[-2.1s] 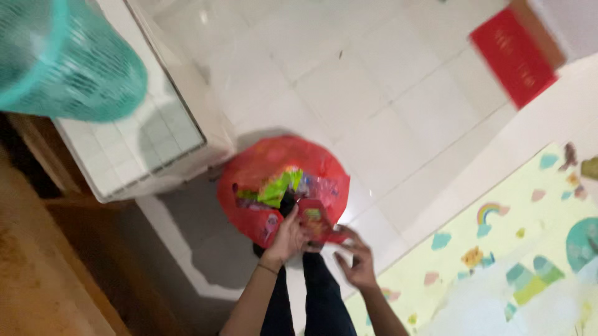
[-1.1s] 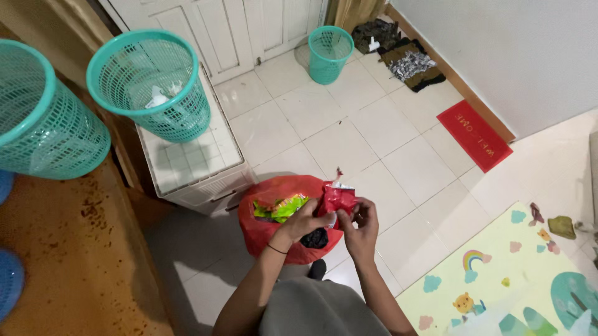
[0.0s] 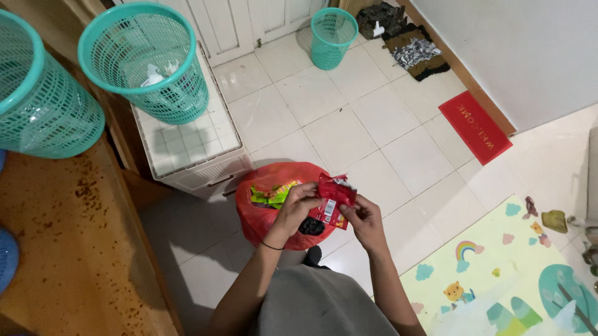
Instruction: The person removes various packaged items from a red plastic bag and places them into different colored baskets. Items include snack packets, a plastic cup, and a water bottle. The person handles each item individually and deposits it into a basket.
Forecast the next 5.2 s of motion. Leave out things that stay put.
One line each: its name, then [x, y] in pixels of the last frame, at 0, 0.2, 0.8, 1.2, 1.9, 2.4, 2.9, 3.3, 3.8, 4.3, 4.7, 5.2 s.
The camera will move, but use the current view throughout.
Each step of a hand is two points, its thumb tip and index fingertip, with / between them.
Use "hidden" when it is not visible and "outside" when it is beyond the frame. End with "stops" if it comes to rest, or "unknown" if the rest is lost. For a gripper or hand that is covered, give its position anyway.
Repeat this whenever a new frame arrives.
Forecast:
red snack packet: [334, 201] [326, 211] [330, 204] [336, 205] [331, 203] [330, 201] [332, 203] [312, 215] [243, 262] [190, 312] [156, 277] [117, 204]
left hand: [322, 199]/[329, 189] [314, 191]/[324, 194] [321, 199]/[326, 183] [326, 206]/[325, 203] [321, 196]/[330, 188] [323, 203]/[327, 185] [330, 209]/[334, 199] [309, 215]/[309, 209] [238, 268]/[234, 260] [183, 323]/[182, 313] [145, 286]/[147, 278] [113, 209]/[110, 204]
right hand: [343, 206]/[339, 198] [345, 211]/[336, 206] [349, 217]/[335, 203] [333, 210]/[342, 179] [347, 206]/[331, 197] [342, 210]/[338, 192] [339, 209]/[336, 201] [320, 216]/[318, 206] [265, 257]/[255, 250] [207, 291]/[198, 285] [170, 261]/[162, 262] [123, 206]/[113, 201]

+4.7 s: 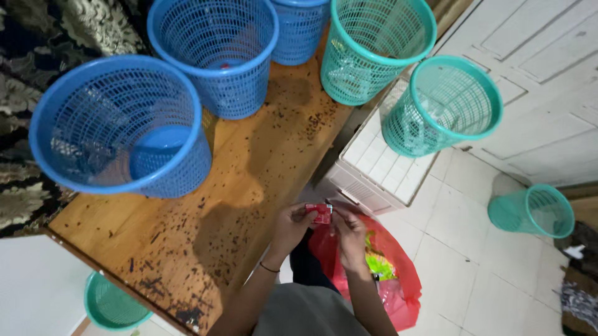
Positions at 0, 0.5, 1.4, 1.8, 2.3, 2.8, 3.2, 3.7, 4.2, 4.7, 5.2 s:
red snack packet: [320, 214] [343, 163] [361, 113] [381, 72] [363, 48] [341, 41] stops
left hand: [315, 212]/[319, 208] [343, 152]/[343, 146] [342, 95]/[345, 92] [342, 71]/[344, 69] [347, 49]/[348, 49] [344, 48]/[345, 46] [349, 50]/[350, 40] [343, 63]/[351, 63] [334, 95]/[331, 86] [345, 125]/[351, 117] [396, 175]/[403, 169]
right hand: [335, 216]/[331, 210] [353, 158]/[352, 149] [372, 99]/[370, 97] [394, 57]/[395, 50] [384, 26]/[385, 14] [377, 30]/[375, 22] [387, 39]/[385, 34] [393, 58]/[390, 46] [395, 93]/[387, 85] [413, 141]/[391, 129] [448, 211]/[420, 190]

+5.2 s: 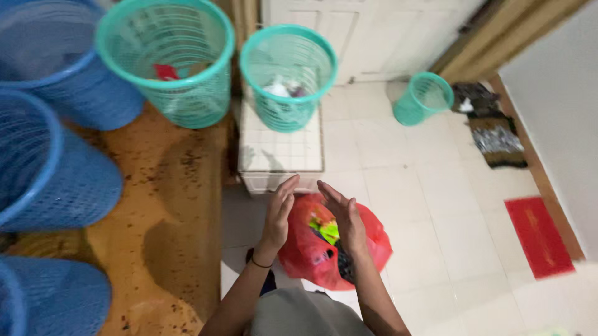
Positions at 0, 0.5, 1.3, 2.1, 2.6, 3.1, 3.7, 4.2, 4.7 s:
clear plastic cup with black label: hidden hidden hidden hidden hidden [382, 240] [382, 240] [389, 250] [397, 247]
left hand: [290, 195]/[296, 177] [369, 234]/[374, 215] [440, 250]/[444, 238] [394, 233]/[397, 231] [360, 230]/[356, 233] [375, 211]/[371, 204] [374, 234]/[375, 236] [375, 246]/[371, 244] [399, 259]/[392, 235]
right hand: [355, 198]/[324, 185] [441, 249]/[404, 224] [509, 296]/[470, 265] [441, 263]/[415, 253] [386, 253]/[385, 248] [398, 244]/[409, 234] [386, 233]/[384, 231] [383, 264]/[381, 261] [386, 271]/[387, 264]

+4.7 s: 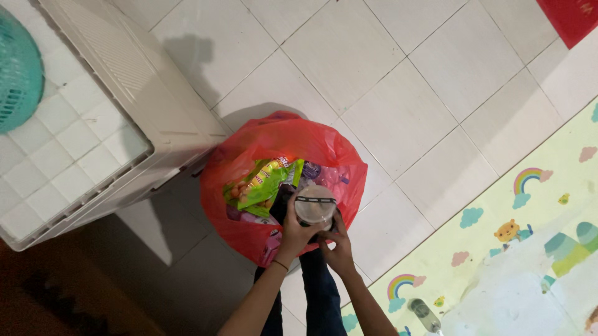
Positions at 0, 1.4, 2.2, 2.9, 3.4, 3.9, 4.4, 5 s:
clear plastic cup with black label: [315, 207] outside outside outside outside outside outside outside
left hand: [324, 224]/[300, 193] outside outside outside outside outside outside outside
right hand: [322, 241]/[317, 234] outside outside outside outside outside outside outside

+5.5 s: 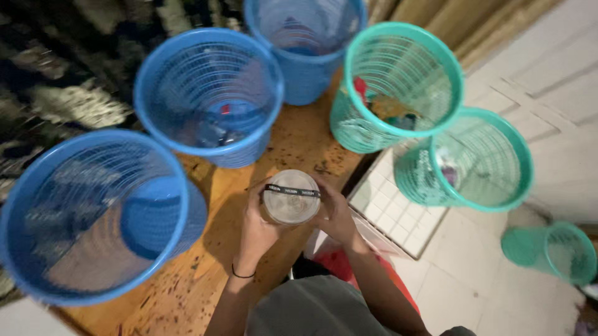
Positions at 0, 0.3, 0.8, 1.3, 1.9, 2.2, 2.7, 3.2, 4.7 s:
clear plastic cup with black label: [292, 197] [318, 195] [313, 186] [236, 198] [104, 227] [124, 225] [163, 236] [145, 231] [145, 231]
left hand: [301, 219]/[271, 179] [325, 216]/[304, 175] [323, 207]/[295, 167] [254, 220]/[195, 193] [137, 247]/[40, 236] [69, 283]/[38, 270] [78, 281]/[74, 277] [98, 262]/[96, 258] [353, 290]/[354, 263]
right hand: [305, 221]/[312, 176] [325, 220]/[339, 177] [323, 210]/[332, 167] [270, 210]/[249, 157] [150, 243]/[55, 215] [155, 224]/[101, 215] [185, 230]/[135, 235] [147, 210]/[120, 198] [372, 294]/[373, 279]

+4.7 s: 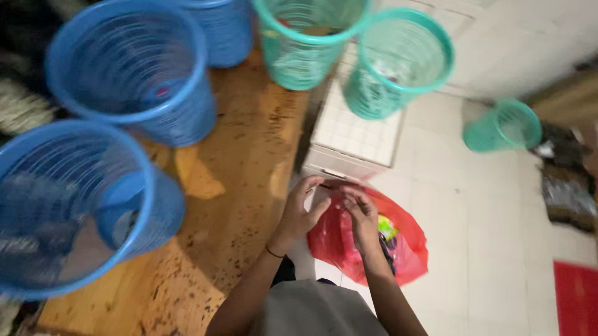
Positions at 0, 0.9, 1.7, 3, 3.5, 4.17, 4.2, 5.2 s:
green snack packet: [385, 227] [385, 227] [385, 227] [395, 217] [413, 206] [432, 227] [433, 230] [472, 233]
left hand: [327, 200]/[321, 180] [441, 224]/[443, 222] [429, 228]/[427, 208] [389, 226]/[383, 212] [385, 221]/[379, 211] [410, 217]/[413, 202] [411, 216]/[414, 201] [475, 197]/[484, 197]
right hand: [347, 202]/[345, 190] [488, 292]/[476, 279] [437, 253]/[425, 246] [388, 216]/[382, 213] [410, 230]/[405, 228] [451, 263]/[447, 259] [454, 263]/[449, 261] [517, 281]/[521, 282]

